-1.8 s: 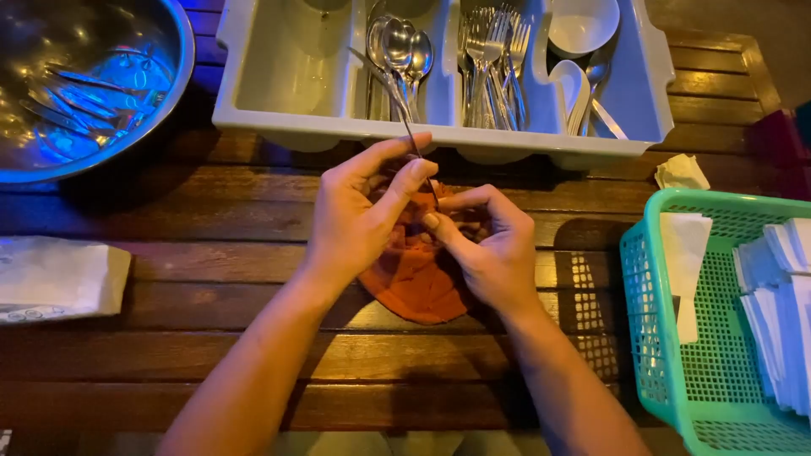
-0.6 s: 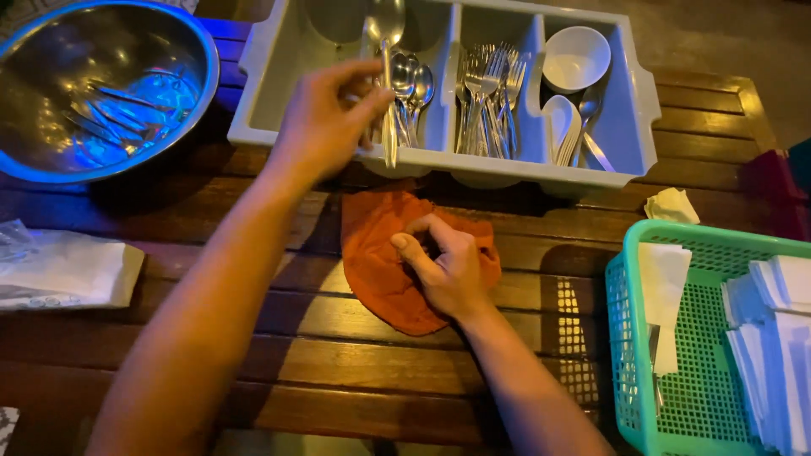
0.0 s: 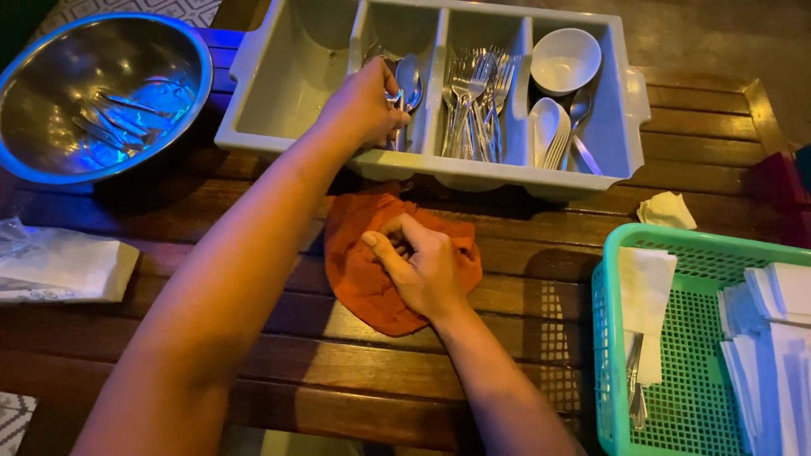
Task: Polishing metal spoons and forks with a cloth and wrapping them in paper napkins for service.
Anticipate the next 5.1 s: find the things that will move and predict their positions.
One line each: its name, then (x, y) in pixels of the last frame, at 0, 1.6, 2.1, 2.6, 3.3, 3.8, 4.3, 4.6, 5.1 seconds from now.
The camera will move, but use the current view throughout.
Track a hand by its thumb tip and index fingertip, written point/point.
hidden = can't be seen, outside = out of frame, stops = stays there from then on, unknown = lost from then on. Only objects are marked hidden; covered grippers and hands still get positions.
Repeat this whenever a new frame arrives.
metal spoon: hidden hidden hidden hidden hidden (393, 53) (377, 158) (315, 145) (368, 182)
orange cloth: (390, 266) (390, 266) (390, 266) (390, 266) (390, 266) (390, 266) (390, 266) (390, 266) (464, 206)
right hand: (367, 236)/(380, 249) (368, 225)/(379, 240) (368, 228)/(378, 246) (367, 225)/(377, 241) (364, 237)/(379, 249) (366, 232)/(378, 242) (404, 216)/(397, 228) (360, 258)/(376, 220) (524, 204)/(507, 174)

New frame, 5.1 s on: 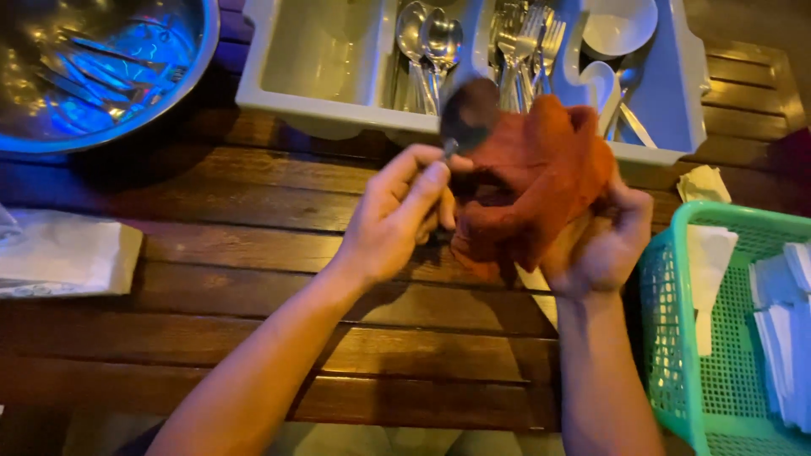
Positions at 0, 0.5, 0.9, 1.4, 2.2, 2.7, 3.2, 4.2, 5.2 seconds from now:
metal spoon: (449, 155) (501, 201) (499, 204) (487, 202) (481, 194) hidden hidden hidden (513, 212)
orange cloth: (532, 180) (531, 189) (531, 203) (562, 182) (608, 184) (530, 206) (521, 208) (512, 212) (525, 207)
left hand: (441, 171)/(465, 166) (488, 218)/(494, 224) (486, 223)/(494, 232) (473, 222)/(474, 231) (465, 205)/(478, 225) (514, 254)/(501, 281) (479, 227)/(480, 249) (481, 233)/(493, 214) (480, 233)/(493, 243)
right hand: (608, 179)/(587, 146) (522, 177)/(588, 156) (526, 174)/(583, 159) (588, 195)/(594, 166) (694, 156)/(669, 124) (581, 176)/(579, 172) (476, 202)/(552, 148) (507, 199)/(568, 146) (574, 164)/(602, 135)

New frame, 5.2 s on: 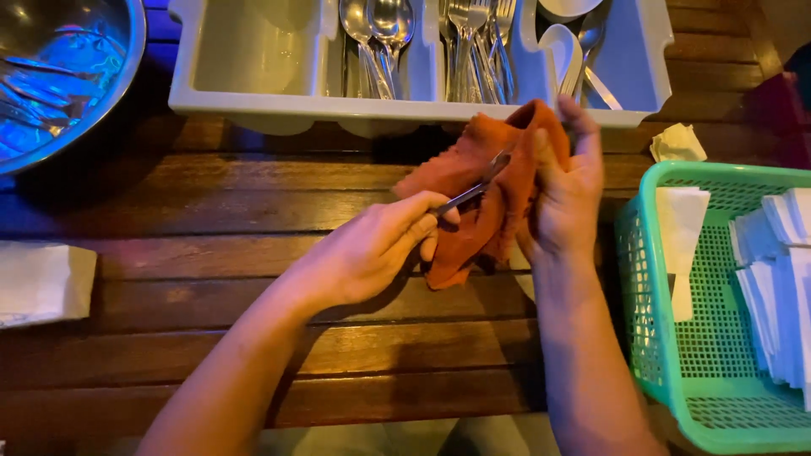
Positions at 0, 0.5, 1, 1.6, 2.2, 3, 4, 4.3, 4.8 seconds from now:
metal spoon: (469, 194) (459, 183) (473, 165) (476, 135) (493, 166) (480, 149) (361, 140) (349, 121) (355, 123)
orange cloth: (484, 187) (479, 176) (481, 184) (488, 189) (476, 199) (463, 207) (436, 227) (437, 228) (444, 219)
left hand: (435, 219)/(453, 228) (443, 216)/(435, 227) (445, 211)/(445, 233) (436, 200)/(455, 217) (449, 223)/(442, 221) (417, 187)/(419, 206) (375, 141)/(390, 134) (387, 146)/(393, 123) (391, 153)/(389, 121)
right hand: (528, 138)/(557, 105) (484, 158)/(553, 95) (479, 156)/(546, 103) (532, 161)/(576, 107) (503, 169)/(571, 109) (468, 182)/(498, 119) (442, 201)/(458, 155) (448, 205)/(460, 158) (421, 203)/(450, 159)

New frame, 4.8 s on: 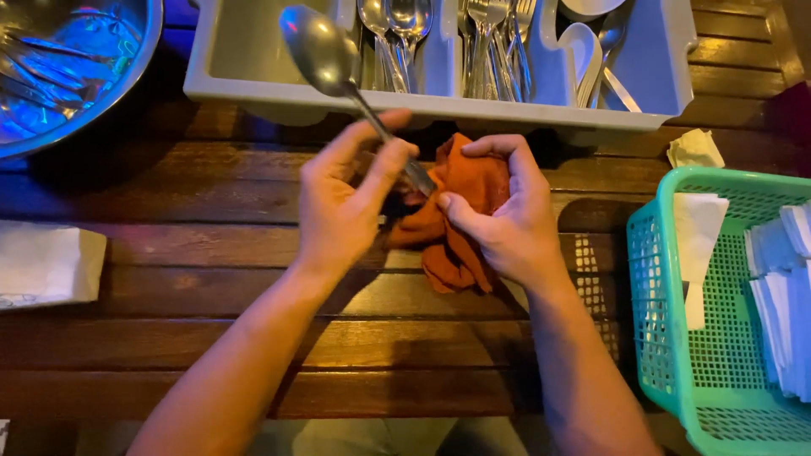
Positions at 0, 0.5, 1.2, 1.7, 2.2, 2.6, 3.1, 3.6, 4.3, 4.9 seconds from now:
metal spoon: (370, 114) (387, 125) (436, 128) (510, 142) (517, 139) (502, 147) (511, 134) (456, 149) (338, 114) (453, 196)
orange cloth: (456, 215) (453, 209) (468, 189) (476, 203) (480, 201) (471, 209) (470, 201) (446, 217) (445, 220) (487, 194)
left hand: (406, 146)/(405, 113) (425, 164)/(430, 138) (424, 169)/(434, 137) (453, 203)/(470, 179) (459, 210)/(475, 186) (454, 218)/(472, 192) (447, 212)/(464, 198) (431, 169)/(431, 138) (340, 112)/(368, 114) (449, 205)/(434, 229)
right hand: (433, 198)/(464, 154) (427, 200)/(451, 153) (473, 176)/(516, 104) (494, 167)/(543, 118) (513, 167)/(563, 119) (486, 178)/(545, 110) (480, 179)/(549, 113) (448, 208)/(479, 138) (464, 212)/(483, 141) (501, 154)/(551, 114)

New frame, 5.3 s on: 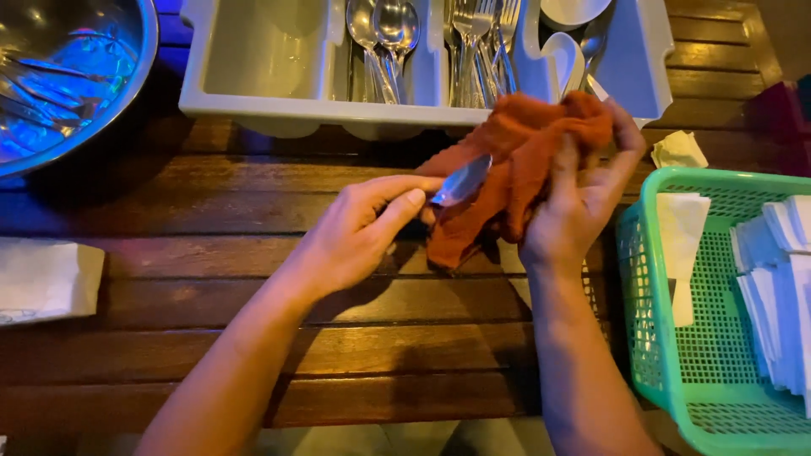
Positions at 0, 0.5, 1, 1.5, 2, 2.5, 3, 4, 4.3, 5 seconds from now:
metal spoon: (438, 199) (424, 176) (410, 154) (383, 135) (372, 131) (383, 138) (383, 139) (372, 165) (349, 141) (447, 122)
orange cloth: (513, 171) (469, 188) (535, 172) (438, 210) (451, 217) stops
folded white paper napkin: hidden hidden hidden hidden outside outside outside (373, 77) (338, 86) (383, 111)
left hand: (424, 198)/(446, 185) (428, 203)/(440, 182) (404, 174)/(409, 148) (379, 150)/(386, 126) (369, 145)/(371, 129) (378, 151)/(380, 134) (380, 154)/(381, 134) (369, 158)/(362, 157) (351, 123)/(350, 123) (390, 161)/(351, 126)
right hand: (563, 136)/(605, 108) (454, 171)/(517, 113) (573, 143)/(658, 128) (433, 182)/(471, 131) (744, 267)/(778, 249) outside outside (413, 177)/(408, 184) (394, 189)/(396, 170) (525, 119)/(521, 127)

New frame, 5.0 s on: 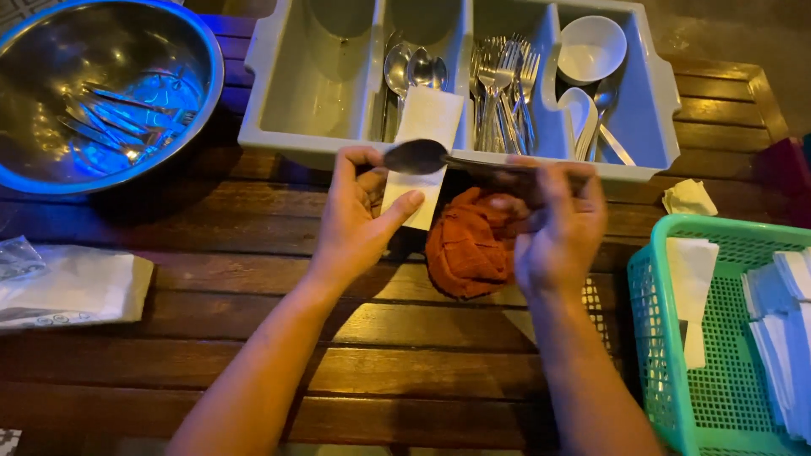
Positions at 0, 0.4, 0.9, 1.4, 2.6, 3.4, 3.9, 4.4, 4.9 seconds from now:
metal spoon: (475, 165) (559, 153) (555, 159) (534, 168) (449, 187) (413, 224) (421, 222) (365, 267) (366, 261)
folded white paper napkin: (422, 155) (418, 164) (409, 162) (422, 172) (409, 168) (395, 182) (409, 173) (385, 234) (389, 232)
left hand: (421, 196)/(388, 164) (409, 185)/(401, 155) (369, 156)/(389, 144) (379, 160)/(399, 152) (390, 173)/(346, 119) (399, 178)/(360, 114) (421, 190)/(393, 152) (381, 256)/(387, 214) (388, 248)/(372, 210)
right hand: (546, 166)/(542, 172) (630, 152)/(633, 166) (621, 152)/(625, 166) (604, 156)/(611, 167) (478, 189)/(492, 185) (432, 234)/(467, 168) (428, 230)/(456, 180) (509, 170)/(516, 180) (530, 162)/(540, 166)

